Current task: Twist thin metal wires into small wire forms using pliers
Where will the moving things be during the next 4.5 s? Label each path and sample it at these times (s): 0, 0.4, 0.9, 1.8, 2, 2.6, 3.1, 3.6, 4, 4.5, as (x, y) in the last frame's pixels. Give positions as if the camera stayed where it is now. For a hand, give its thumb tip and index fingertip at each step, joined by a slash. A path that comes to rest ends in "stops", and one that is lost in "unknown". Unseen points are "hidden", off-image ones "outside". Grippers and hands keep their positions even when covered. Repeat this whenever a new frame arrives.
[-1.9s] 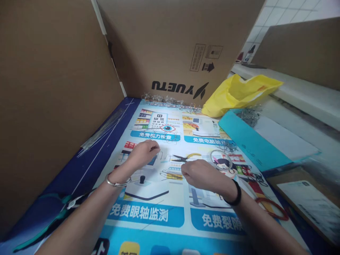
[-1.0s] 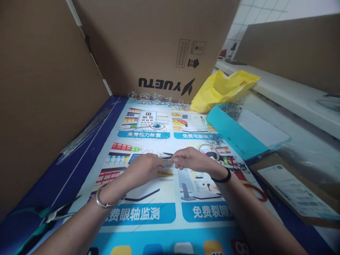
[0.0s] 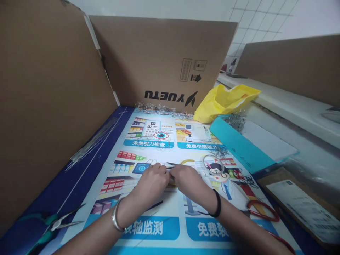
thin metal wire: (170, 173) (168, 170) (167, 171) (168, 171) (168, 170) (168, 167) (151, 157) (156, 161) hidden hidden
left hand: (162, 179)/(165, 182) (160, 172)/(165, 176) (166, 172)/(166, 172) (168, 169)/(165, 171) (167, 169)/(165, 171) (166, 168)/(164, 170) (147, 160)/(147, 161) (153, 162)/(153, 165) (160, 179)/(159, 188) (165, 176)/(166, 180)
right hand: (176, 175)/(174, 180) (175, 174)/(170, 177) (168, 171)/(169, 171) (168, 169)/(170, 169) (168, 170)/(170, 169) (170, 169)/(170, 171) (176, 190)/(173, 193) (179, 184)/(179, 187) (178, 183)/(178, 188) (176, 177)/(177, 183)

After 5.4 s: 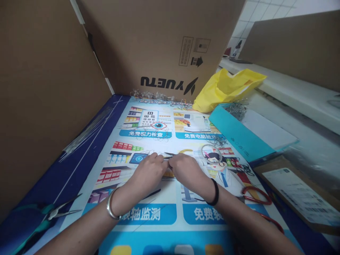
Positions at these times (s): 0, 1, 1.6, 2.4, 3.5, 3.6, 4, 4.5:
thin metal wire: (168, 164) (165, 158) (165, 158) (160, 155) (152, 153) (152, 153) (152, 153) hidden
left hand: (160, 167)/(163, 171) (165, 158)/(164, 159) (167, 157)/(163, 160) (159, 154)/(157, 155) (157, 174)/(156, 182) (156, 174)/(155, 181) (158, 174)/(158, 181) (162, 170)/(162, 176)
right hand: (175, 166)/(174, 170) (165, 157)/(167, 158) (165, 157)/(167, 158) (170, 166)/(171, 170) (179, 175)/(178, 179) (180, 175)/(179, 179) (175, 173)/(176, 179) (176, 169)/(174, 174)

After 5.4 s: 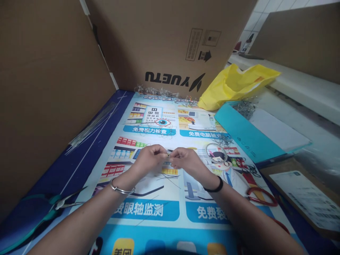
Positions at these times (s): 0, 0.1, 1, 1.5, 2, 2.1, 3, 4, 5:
thin metal wire: (169, 159) (169, 159) (169, 158) (170, 156) (169, 156) (169, 156) (169, 155) (168, 154) (153, 143)
left hand: (165, 155)/(166, 157) (167, 154)/(167, 157) (171, 156)/(167, 158) (170, 154)/(168, 157) (168, 155)/(166, 159) (167, 155)/(166, 159) (167, 154)/(166, 159) (166, 152)/(165, 157) (150, 139)/(149, 143)
right hand: (170, 160)/(171, 160) (169, 159)/(171, 159) (171, 156)/(172, 157) (172, 156)/(171, 157) (173, 158)/(170, 162) (173, 158)/(170, 162) (171, 158)/(169, 160) (170, 157)/(167, 161) (187, 157)/(184, 157)

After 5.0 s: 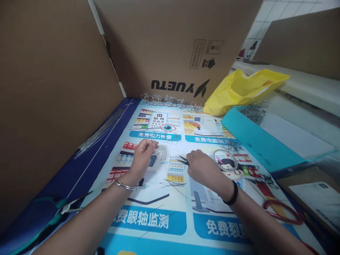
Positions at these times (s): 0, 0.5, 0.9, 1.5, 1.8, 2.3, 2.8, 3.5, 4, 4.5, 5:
yellow-handled needle-nose pliers: (187, 162) (193, 152) (196, 161) (198, 191) (196, 180) (185, 168) (185, 171) (187, 171) (188, 169) (179, 192) (196, 161)
thin metal wire: (158, 148) (160, 148) (166, 154) (170, 151) (178, 134) (182, 143) (182, 145) (184, 146) (180, 149) (180, 144) (179, 148)
left hand: (155, 143)/(154, 148) (157, 144)/(156, 147) (162, 149)/(161, 152) (164, 146)/(163, 147) (172, 133)/(170, 135) (180, 136)/(178, 139) (180, 139)/(178, 142) (183, 142)/(181, 144) (185, 142)/(182, 145) (181, 139)/(179, 143) (182, 139)/(179, 143)
right hand: (194, 164)/(190, 164) (191, 155)/(189, 151) (199, 150)/(190, 152) (205, 172)/(188, 179) (196, 171)/(184, 181) (186, 164)/(174, 178) (185, 165)/(174, 179) (189, 164)/(176, 179) (184, 167)/(184, 184) (177, 189)/(185, 194) (193, 162)/(201, 162)

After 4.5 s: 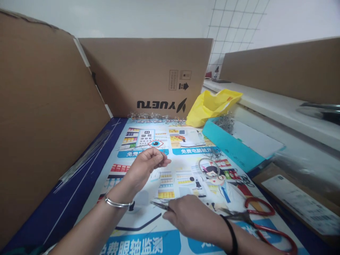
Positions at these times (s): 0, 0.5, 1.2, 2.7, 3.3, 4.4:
yellow-handled needle-nose pliers: (170, 208) (181, 174) (181, 172) (182, 175) (184, 172) (184, 181)
thin metal wire: (165, 161) (165, 165) (165, 165) (167, 165) (169, 168) (170, 172)
left hand: (165, 156)/(163, 160) (166, 156)/(164, 160) (165, 157)/(164, 161) (167, 158)/(167, 161) (170, 161)/(166, 164) (175, 171)/(173, 171)
right hand: (167, 206)/(175, 210) (179, 176)/(186, 174) (179, 174)/(185, 173) (187, 172)/(183, 169) (183, 171)/(185, 169) (176, 181)/(179, 181)

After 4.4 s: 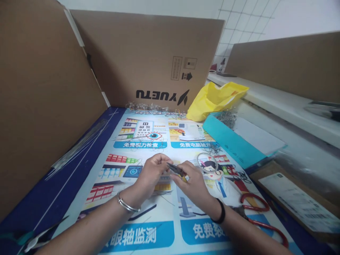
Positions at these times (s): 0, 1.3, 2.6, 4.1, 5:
yellow-handled needle-nose pliers: (181, 174) (181, 176) (182, 170) (186, 166) (184, 165)
thin metal wire: (167, 164) (171, 169) (172, 164) (175, 168) (173, 167)
right hand: (173, 174)/(176, 174) (181, 177)/(177, 178) (177, 170)/(179, 174) (177, 167)/(178, 169) (176, 170)/(177, 172)

